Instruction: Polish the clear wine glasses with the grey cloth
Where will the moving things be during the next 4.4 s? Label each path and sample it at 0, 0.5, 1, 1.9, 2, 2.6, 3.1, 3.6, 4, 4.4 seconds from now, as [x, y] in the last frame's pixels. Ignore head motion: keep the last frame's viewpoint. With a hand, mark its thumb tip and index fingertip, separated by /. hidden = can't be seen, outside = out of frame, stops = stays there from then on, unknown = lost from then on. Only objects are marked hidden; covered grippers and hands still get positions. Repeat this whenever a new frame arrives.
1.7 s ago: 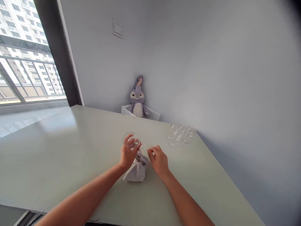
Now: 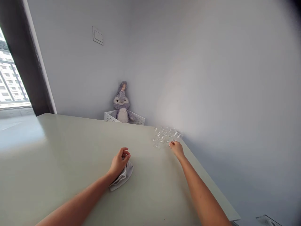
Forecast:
grey cloth: [123, 178] [123, 178] [123, 178] [142, 153] [142, 152] [133, 156] [119, 133] [30, 140] outside [75, 154]
clear wine glass: [174, 138] [168, 138] [165, 141] stops
left hand: [129, 155]/[129, 151] [130, 155]/[129, 151] [124, 150]/[126, 149] [122, 148]/[126, 147] [120, 145]/[125, 144] [133, 162]/[135, 154] [123, 138]/[122, 133] [46, 140]/[35, 140] [1, 160]/outside [79, 160]/[80, 151]
right hand: [171, 143]/[171, 146] [165, 146]/[165, 148] [159, 156]/[159, 158] [152, 148]/[152, 148] [148, 153]/[148, 152] [108, 216]/[117, 207] [114, 206]/[117, 206] [115, 203]/[115, 204] [119, 187]/[118, 191] [124, 174]/[122, 178]

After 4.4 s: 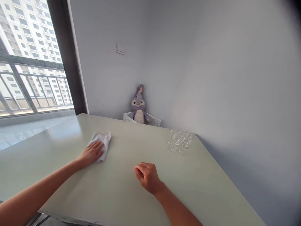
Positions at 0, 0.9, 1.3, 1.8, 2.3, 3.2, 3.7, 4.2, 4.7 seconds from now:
grey cloth: [100, 146] [119, 167] [137, 188] stops
clear wine glass: [173, 144] [173, 143] [164, 145] [141, 144] [139, 145] [122, 139] [110, 133] [109, 131] [109, 131]
clear wine glass: [174, 136] [174, 136] [174, 136] [172, 138] [153, 137] [138, 138] [137, 138] [123, 141] [109, 137]
right hand: [137, 169]/[135, 173] [174, 148]/[176, 145] [163, 149]/[163, 145] [169, 143]/[172, 140] [150, 138]/[152, 141] [138, 143]/[137, 142] [137, 144]/[136, 143] [134, 146]/[132, 146] [135, 146]/[133, 146]

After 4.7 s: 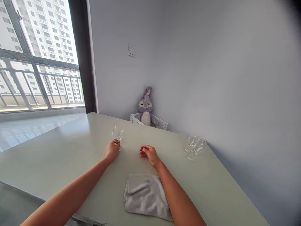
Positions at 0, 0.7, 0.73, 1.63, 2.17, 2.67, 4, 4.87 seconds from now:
clear wine glass: [192, 151] [192, 151] [192, 151] [148, 142] [125, 138] [120, 134] stops
clear wine glass: [191, 143] [191, 143] [191, 143] [191, 143] [191, 143] [189, 144] [127, 136] [126, 136]
left hand: [118, 144]/[119, 143] [107, 140]/[104, 134] [107, 139]/[103, 134] [133, 154]/[136, 155] [128, 149]/[132, 148] [128, 148]/[131, 148] [130, 153]/[134, 153] [122, 143]/[122, 142]
right hand: [143, 149]/[141, 148] [159, 151]/[159, 151] [165, 152]/[164, 151] [144, 146]/[145, 144] [145, 144]/[145, 140] [186, 148]/[190, 148] [123, 144]/[123, 142] [131, 143]/[132, 141]

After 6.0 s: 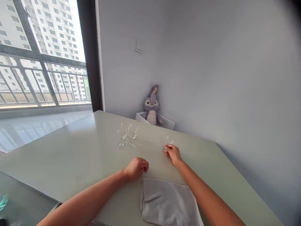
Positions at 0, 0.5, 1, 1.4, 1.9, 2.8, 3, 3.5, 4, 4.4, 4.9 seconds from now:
grey cloth: [169, 203] [169, 203] [169, 203] [169, 203] [169, 203] [169, 203] [169, 203] [169, 203] [179, 205] [185, 183] [178, 177]
clear wine glass: [168, 145] [125, 146] [125, 144] [124, 141] [126, 141] [125, 142] [125, 142] [125, 142] [132, 145] [157, 152] [158, 155]
left hand: [141, 170]/[145, 174] [148, 175]/[147, 183] [131, 151]/[132, 153] [130, 141]/[115, 134] [131, 144]/[117, 135] [126, 149]/[118, 138] [126, 150]/[119, 139] [128, 145]/[121, 141] [136, 148]/[131, 142] [157, 155]/[152, 143] [155, 160]/[153, 148]
right hand: [165, 147]/[165, 146] [123, 154]/[122, 151] unknown

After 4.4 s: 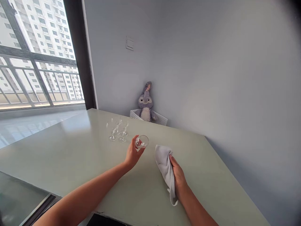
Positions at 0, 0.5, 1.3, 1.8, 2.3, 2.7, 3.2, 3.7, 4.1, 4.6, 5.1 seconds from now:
grey cloth: [166, 169] [158, 164] [152, 164] [151, 156] [146, 166] [149, 160] [150, 162] [150, 162] [154, 157] [153, 158] [154, 149]
clear wine glass: [141, 143] [144, 147] [144, 149] [144, 151] [144, 152] [145, 155] [144, 158] [144, 157] [148, 155] [146, 157] [144, 148]
left hand: [143, 147]/[139, 137] [143, 151]/[141, 141] [144, 153]/[143, 143] [144, 157]/[145, 151] [144, 152]/[145, 143] [144, 152]/[151, 146] [146, 165]/[148, 157] [146, 161]/[144, 157] [148, 156]/[148, 153] [146, 158]/[142, 162] [142, 150]/[141, 153]
right hand: [170, 155]/[162, 155] [165, 150]/[159, 150] [155, 157]/[153, 148] [154, 157]/[152, 149] [150, 162]/[145, 153] [153, 156]/[149, 154] [147, 169]/[146, 165] [148, 169]/[147, 165] [158, 152]/[154, 154] [157, 161]/[150, 160] [154, 159]/[151, 148]

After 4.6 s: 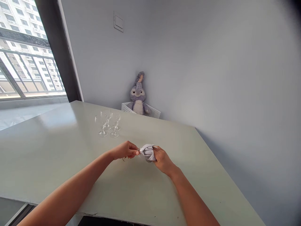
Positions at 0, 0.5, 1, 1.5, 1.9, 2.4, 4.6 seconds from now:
grey cloth: [148, 153] [149, 144] [152, 152] [139, 159] [141, 168] [147, 155] [142, 165]
clear wine glass: [141, 152] [138, 143] [148, 148] [152, 144] [139, 143] [135, 140] [185, 134]
left hand: [141, 154]/[137, 158] [136, 145]/[135, 148] [141, 154]/[142, 156] [145, 154]/[147, 151] [144, 148]/[145, 140] [139, 141]/[137, 136] unknown
right hand: [152, 156]/[145, 155] [149, 154]/[147, 143] [160, 142]/[162, 152] [148, 148]/[141, 145] [141, 153]/[138, 151] [151, 146]/[149, 152] [180, 140]/[181, 139]

